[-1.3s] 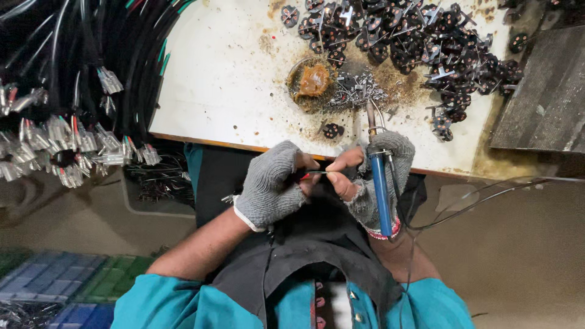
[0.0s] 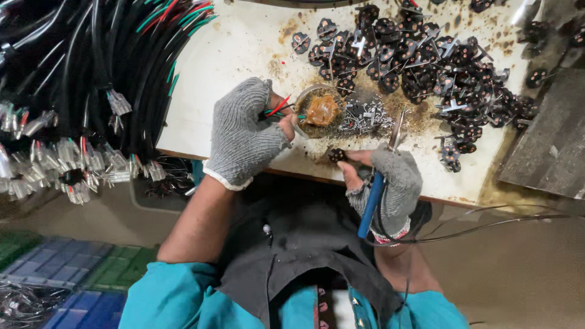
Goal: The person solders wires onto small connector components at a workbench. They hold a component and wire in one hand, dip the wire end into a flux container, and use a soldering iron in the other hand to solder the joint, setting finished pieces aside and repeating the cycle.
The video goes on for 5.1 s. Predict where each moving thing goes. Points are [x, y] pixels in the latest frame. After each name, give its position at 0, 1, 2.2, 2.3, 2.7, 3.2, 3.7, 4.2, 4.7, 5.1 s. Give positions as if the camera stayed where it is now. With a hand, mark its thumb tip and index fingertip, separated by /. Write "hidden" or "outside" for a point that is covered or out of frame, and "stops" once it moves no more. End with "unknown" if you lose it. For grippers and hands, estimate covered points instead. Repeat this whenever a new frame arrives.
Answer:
blue-handled soldering iron: [378, 183] [377, 203] [364, 223] [365, 221] [361, 227] [370, 223] [358, 225] [362, 225] [364, 221] [392, 215]
black cable with red and green wire ends: [272, 112] [312, 172] [316, 168] [316, 168] [315, 168] [316, 167] [317, 166] [315, 165] stops
left hand: [291, 120]/[278, 114] [317, 179]/[317, 164] [322, 178]/[316, 158] [320, 178]/[313, 158] [319, 178]/[310, 157] [320, 173]/[310, 160] [318, 175]/[314, 157] [320, 174]/[314, 156] [320, 172]/[314, 160] [321, 170]/[315, 162]
right hand: [344, 162]/[354, 155] [346, 211]/[357, 184] [343, 200]/[340, 185] [344, 202]/[340, 187] [340, 200]/[343, 200] [350, 205]/[350, 187] [342, 195]/[349, 196] [345, 203]/[343, 191] [343, 202]/[349, 185] [373, 214]/[383, 174]

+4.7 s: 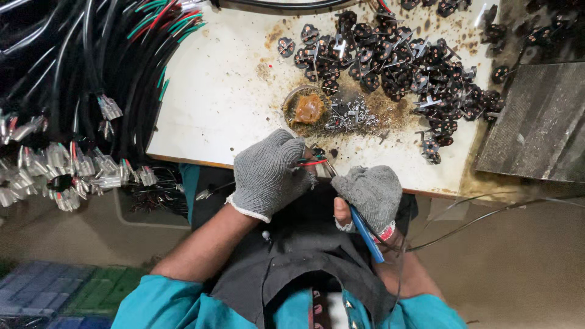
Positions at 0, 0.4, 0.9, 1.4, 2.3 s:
blue-handled soldering iron: [355, 214] [381, 204] [368, 173] [368, 170] [373, 199]
black cable with red and green wire ends: [304, 164] [302, 164] [301, 164] [307, 163] [305, 188]
small round black connector: [317, 154] [317, 154] [317, 154] [317, 154] [323, 177]
left hand: [310, 169]/[304, 157] [311, 167]/[305, 158] [310, 168]/[302, 157] [311, 172]/[305, 154] [313, 199]/[310, 192]
right hand: [334, 198]/[338, 180] [363, 203]/[370, 167] [333, 163]/[361, 140] [327, 169]/[342, 148] [328, 191]/[342, 187]

